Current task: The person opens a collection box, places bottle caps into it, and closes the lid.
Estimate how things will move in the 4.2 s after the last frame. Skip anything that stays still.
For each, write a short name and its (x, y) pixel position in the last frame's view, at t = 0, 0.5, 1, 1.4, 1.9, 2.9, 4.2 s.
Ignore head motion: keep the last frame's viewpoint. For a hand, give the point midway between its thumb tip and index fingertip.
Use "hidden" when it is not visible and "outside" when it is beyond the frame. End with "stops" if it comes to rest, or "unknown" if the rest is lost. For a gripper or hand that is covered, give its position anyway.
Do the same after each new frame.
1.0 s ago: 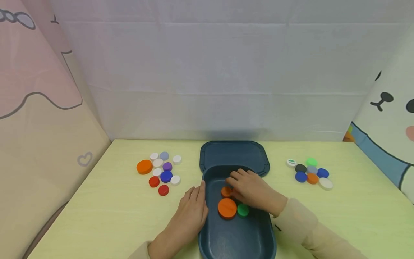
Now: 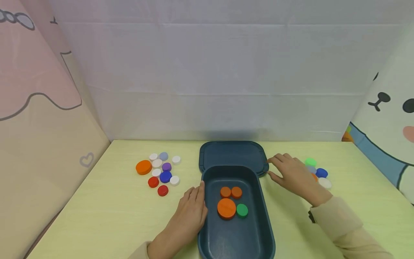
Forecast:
blue bottle cap: (300, 176) (300, 176) (300, 176) (300, 175) (299, 175) (271, 173) (241, 223)
right hand: (269, 169) (288, 171) (297, 175) (301, 177) (300, 177) (274, 176) (240, 224)

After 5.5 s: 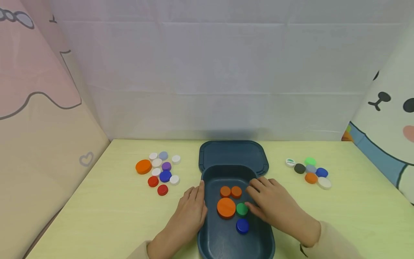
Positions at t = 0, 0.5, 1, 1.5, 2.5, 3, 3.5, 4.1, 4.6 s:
white bottle cap with green logo: (290, 162) (290, 162) (290, 162) (290, 162) (291, 162) (290, 163) (284, 162) (264, 173) (246, 197)
right hand: (247, 200) (262, 180) (275, 167) (286, 162) (290, 163) (289, 162) (284, 164) (264, 175) (246, 198)

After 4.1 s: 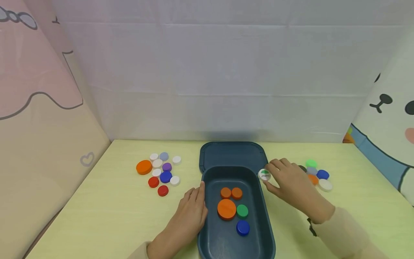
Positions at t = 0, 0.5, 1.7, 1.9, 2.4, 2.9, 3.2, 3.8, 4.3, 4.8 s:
white bottle cap with green logo: (265, 175) (246, 198) (230, 231) stops
right hand: (265, 177) (247, 200) (229, 233) (229, 233) (230, 230) (239, 212) (250, 195) (275, 175) (292, 172) (300, 171)

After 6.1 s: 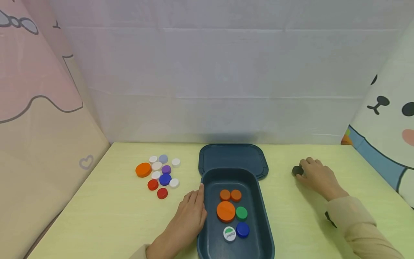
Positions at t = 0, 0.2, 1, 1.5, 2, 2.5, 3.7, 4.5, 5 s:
black bottle cap: (298, 170) (294, 169) (267, 178) (246, 194) (243, 198) stops
right hand: (298, 172) (296, 171) (270, 181) (247, 196) (244, 200) (245, 201) (271, 176) (305, 179) (311, 184)

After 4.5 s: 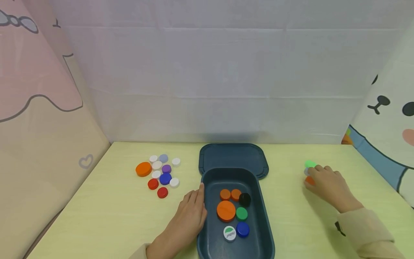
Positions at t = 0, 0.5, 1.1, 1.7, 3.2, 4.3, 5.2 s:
small orange bottle cap: (310, 181) (310, 180) (306, 179) (283, 175) (235, 199) stops
right hand: (305, 179) (312, 183) (307, 182) (285, 179) (236, 202) (255, 182) (307, 179)

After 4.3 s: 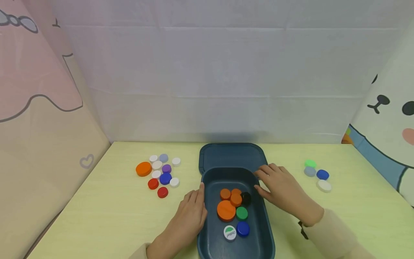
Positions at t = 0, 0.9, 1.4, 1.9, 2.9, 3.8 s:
plain white bottle cap: (324, 186) (324, 186) (324, 186) (324, 185) (319, 183) (272, 175)
right hand: (255, 182) (307, 179) (322, 184) (327, 188) (318, 184) (274, 178)

